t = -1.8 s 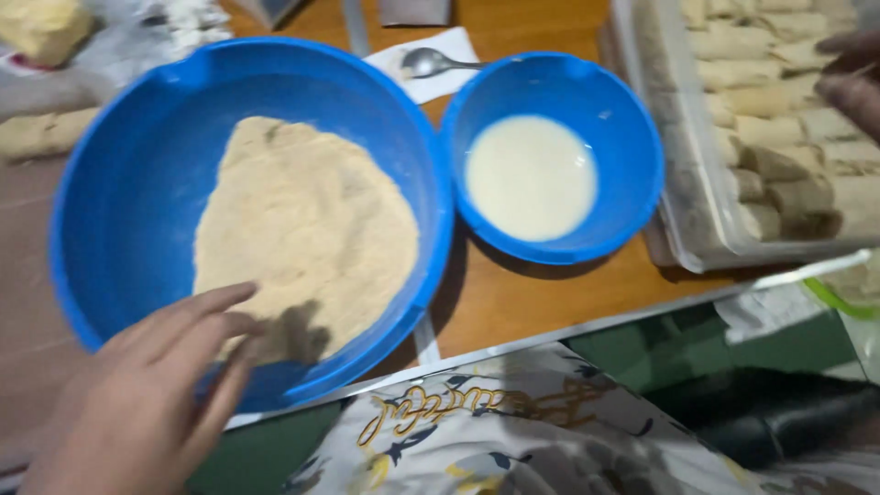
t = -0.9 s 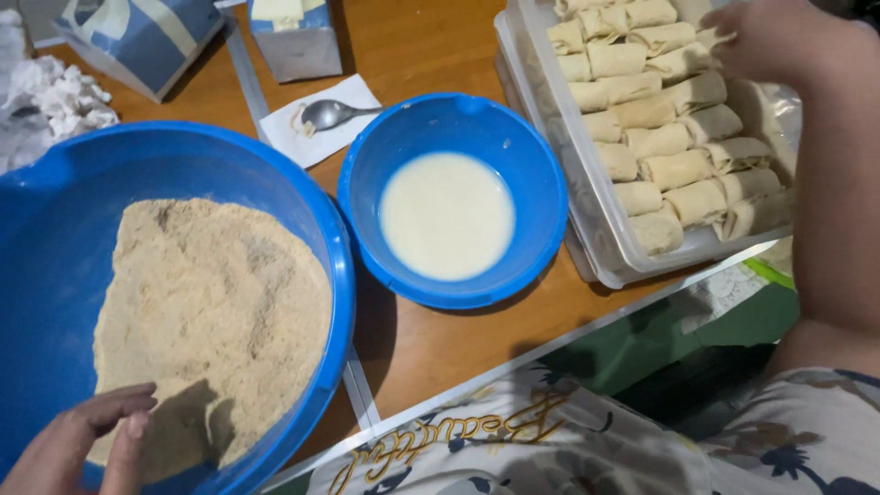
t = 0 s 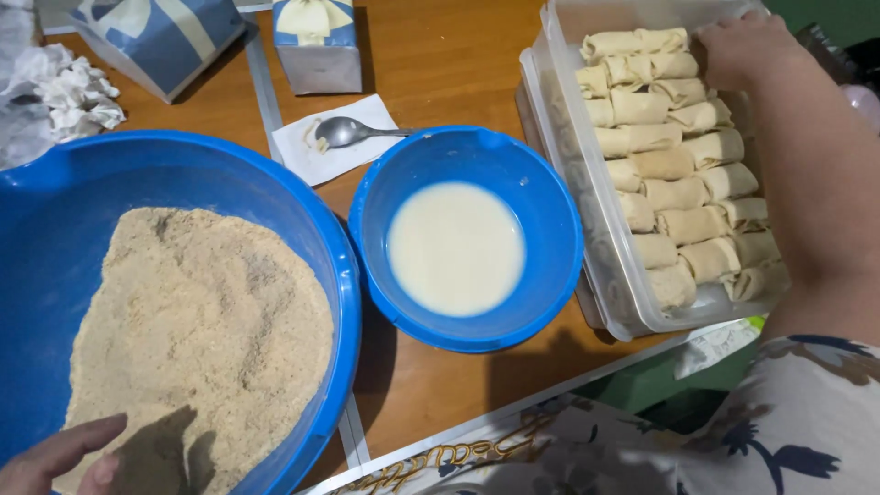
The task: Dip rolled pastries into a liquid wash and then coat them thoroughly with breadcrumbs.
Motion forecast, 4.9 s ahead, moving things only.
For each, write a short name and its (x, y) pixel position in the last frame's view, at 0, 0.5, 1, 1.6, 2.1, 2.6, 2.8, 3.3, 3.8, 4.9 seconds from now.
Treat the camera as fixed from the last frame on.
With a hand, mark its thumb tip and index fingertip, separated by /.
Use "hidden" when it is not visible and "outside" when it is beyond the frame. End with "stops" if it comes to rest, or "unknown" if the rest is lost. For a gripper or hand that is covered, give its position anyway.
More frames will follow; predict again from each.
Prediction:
rolled pastry: hidden hidden hidden (650, 94) (484, 203) (457, 255) (458, 253) (457, 259) (465, 263) (466, 264)
left hand: (124, 447)/(113, 422) (130, 451)/(121, 427) (136, 454)/(125, 428) (144, 473)/(129, 451) outside/(135, 459) outside outside outside outside outside

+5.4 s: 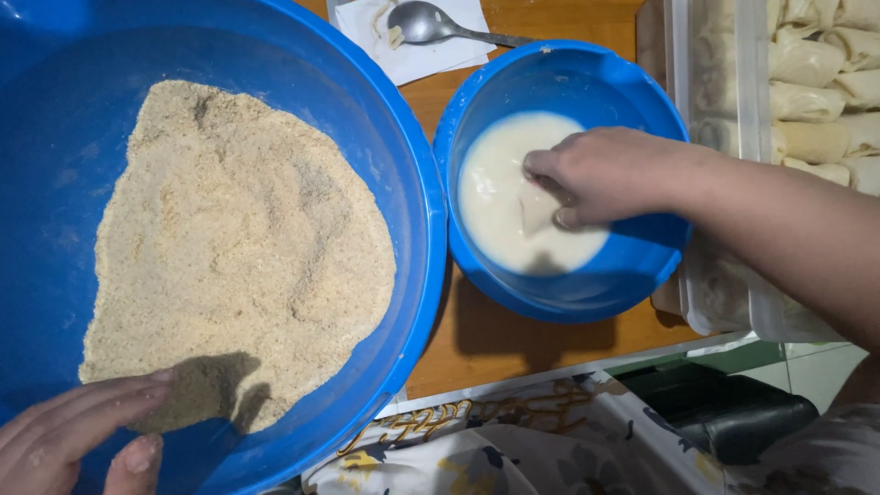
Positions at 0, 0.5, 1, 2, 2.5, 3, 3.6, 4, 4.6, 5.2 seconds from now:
rolled pastry: (540, 206) (534, 176) (546, 218) (543, 237) (538, 236) (534, 238) (540, 235) (542, 242) (526, 238) (511, 199)
left hand: (159, 425)/(147, 398) (163, 427)/(147, 398) (163, 427)/(149, 399) (167, 430)/(151, 401) (169, 433)/(155, 401) (171, 432)/(155, 402) (172, 434)/(158, 400) (180, 422)/(164, 394) (204, 411)/(193, 378) (237, 389)/(230, 362)
right hand: (566, 227)/(547, 186) (549, 195)/(542, 153) (538, 212)/(538, 177) (564, 255)/(534, 222) (559, 258)/(516, 224) (548, 237)/(512, 216) (557, 242)/(526, 219) (560, 264)/(516, 221) (545, 250)/(509, 217) (531, 224)/(502, 186)

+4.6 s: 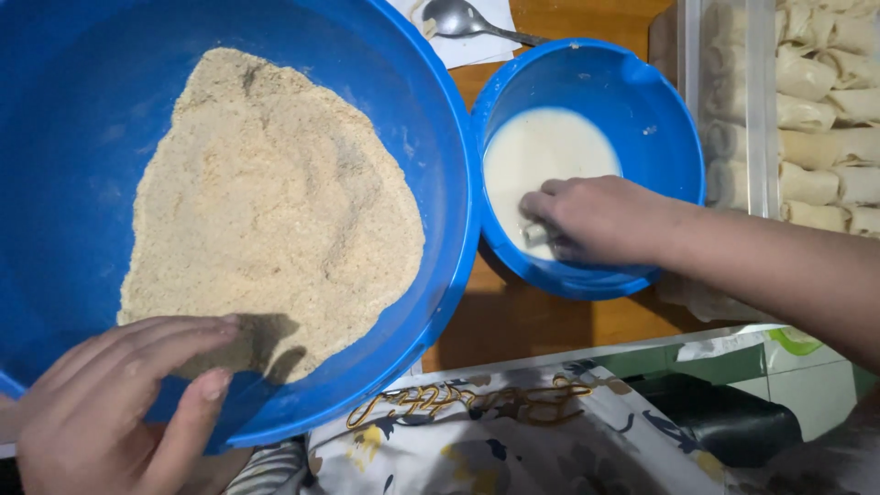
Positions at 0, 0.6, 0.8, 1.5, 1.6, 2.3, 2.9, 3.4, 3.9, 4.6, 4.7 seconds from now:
rolled pastry: (540, 235) (527, 202) (558, 125) (606, 66) (603, 78) (623, 125) (189, 351) (167, 276) (126, 244) stops
left hand: (224, 372)/(217, 338) (262, 350)/(257, 323) (261, 351)/(258, 325) (262, 353)/(258, 327) (263, 353)/(256, 329) (271, 348)/(261, 321) (270, 392)/(245, 349) (272, 173)/(246, 130) (232, 64)/(189, 72) (272, 95)/(275, 104) (281, 102)/(291, 109)
right hand: (559, 247)/(525, 213) (548, 221)/(522, 182) (578, 152)/(565, 109) (620, 93)/(618, 29) (616, 102)/(615, 41) (627, 126)/(611, 82) (357, 194)/(325, 151) (311, 201)/(272, 160) (286, 103)/(251, 51) (286, 93)/(277, 78) (285, 92)/(271, 84)

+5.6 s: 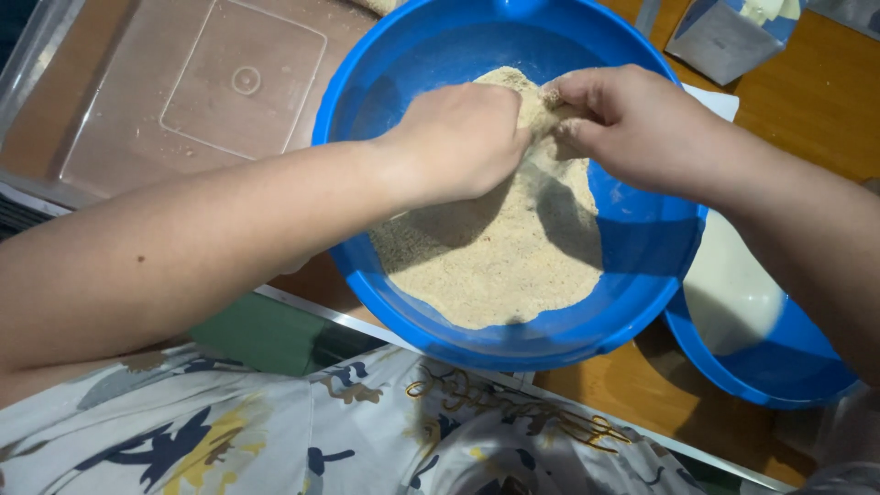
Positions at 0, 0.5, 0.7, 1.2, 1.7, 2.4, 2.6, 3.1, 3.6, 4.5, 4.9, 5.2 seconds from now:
rolled pastry: (492, 169) (492, 169) (492, 169) (492, 169) hidden hidden hidden (539, 165) (536, 157) (528, 171) stops
left hand: (524, 134)/(502, 129) (465, 239)/(439, 168) (439, 291)/(415, 197) (430, 271)/(406, 238) (513, 166)/(493, 123) (498, 217)/(489, 138) (509, 161)/(494, 107) (497, 205)/(485, 138) (495, 185)/(488, 122) (494, 172)/(484, 138) (493, 195)/(488, 126) (489, 198)/(486, 139)
right hand: (563, 132)/(532, 113) (552, 210)/(554, 174) (543, 274)/(552, 179) (560, 261)/(549, 222) (535, 161)/(534, 116) (512, 240)/(508, 160) (517, 177)/(523, 109) (518, 196)/(525, 168) (519, 186)/(532, 128) (523, 193)/(524, 140) (516, 171)/(514, 135) (525, 201)/(519, 153)

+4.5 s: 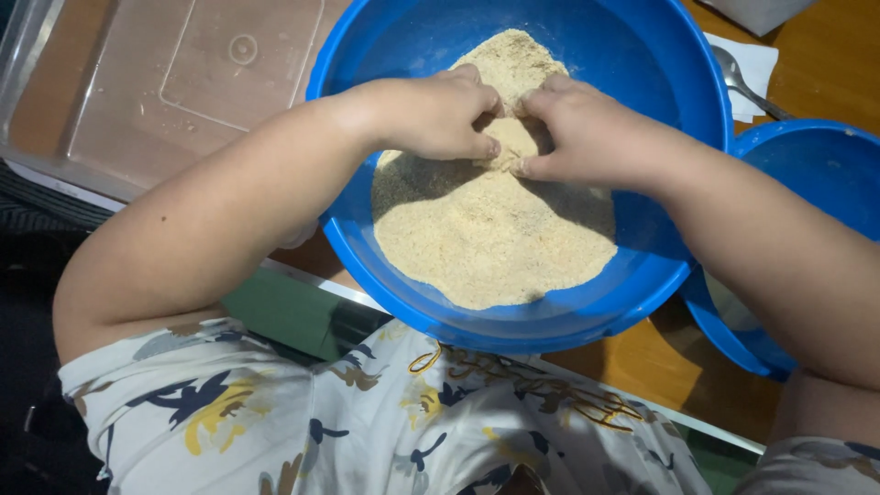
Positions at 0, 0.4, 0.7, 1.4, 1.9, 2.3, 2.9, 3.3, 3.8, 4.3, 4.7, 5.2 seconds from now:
rolled pastry: (510, 142) (509, 146) (509, 142) (518, 110) (511, 110) (517, 111) (525, 138) (528, 110) (527, 118) (526, 112) (525, 113) (517, 125)
left hand: (493, 152)/(485, 119) (492, 174)/(488, 106) (489, 177)/(486, 120) (503, 146)/(514, 104) (482, 161)/(480, 104) (485, 167)/(466, 115) (482, 158)/(463, 119) (489, 152)/(477, 107) (490, 153)/(481, 105) (492, 155)/(484, 101) (495, 152)/(488, 101) (499, 175)/(500, 131)
right hand: (523, 172)/(524, 119) (513, 149)/(513, 114) (525, 180)/(519, 133) (521, 134)/(506, 88) (517, 134)/(503, 90) (519, 136)/(509, 93) (537, 168)/(535, 115) (525, 133)/(522, 80) (532, 134)/(522, 96) (529, 127)/(523, 89) (526, 118)/(531, 87) (519, 140)/(520, 103)

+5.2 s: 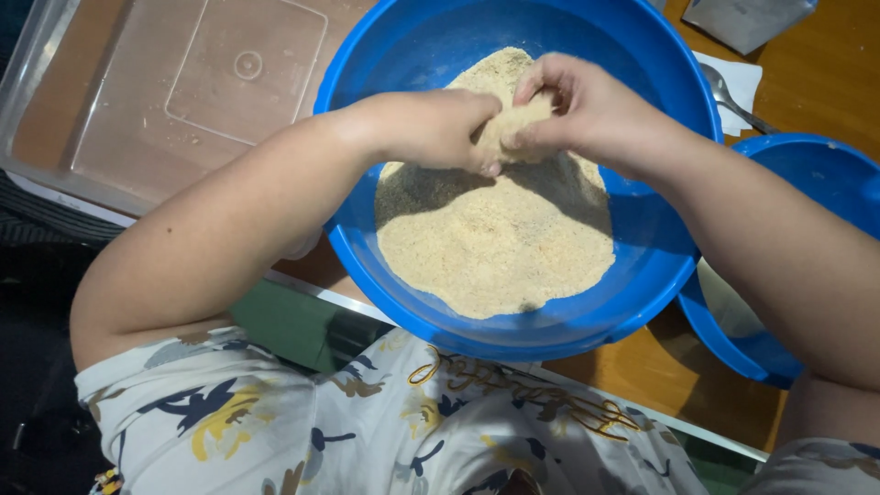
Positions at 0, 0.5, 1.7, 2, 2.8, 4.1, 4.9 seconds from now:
left hand: (496, 179)/(497, 135) (485, 184)/(479, 118) (481, 156)/(486, 113) (478, 146)/(495, 101) (485, 130)/(490, 105) (482, 121)/(488, 94) (480, 131)/(494, 102)
right hand: (516, 144)/(517, 107) (518, 141)/(509, 112) (523, 148)/(521, 114) (524, 166)/(525, 125) (525, 153)/(521, 123) (534, 129)/(525, 88) (527, 136)/(521, 104)

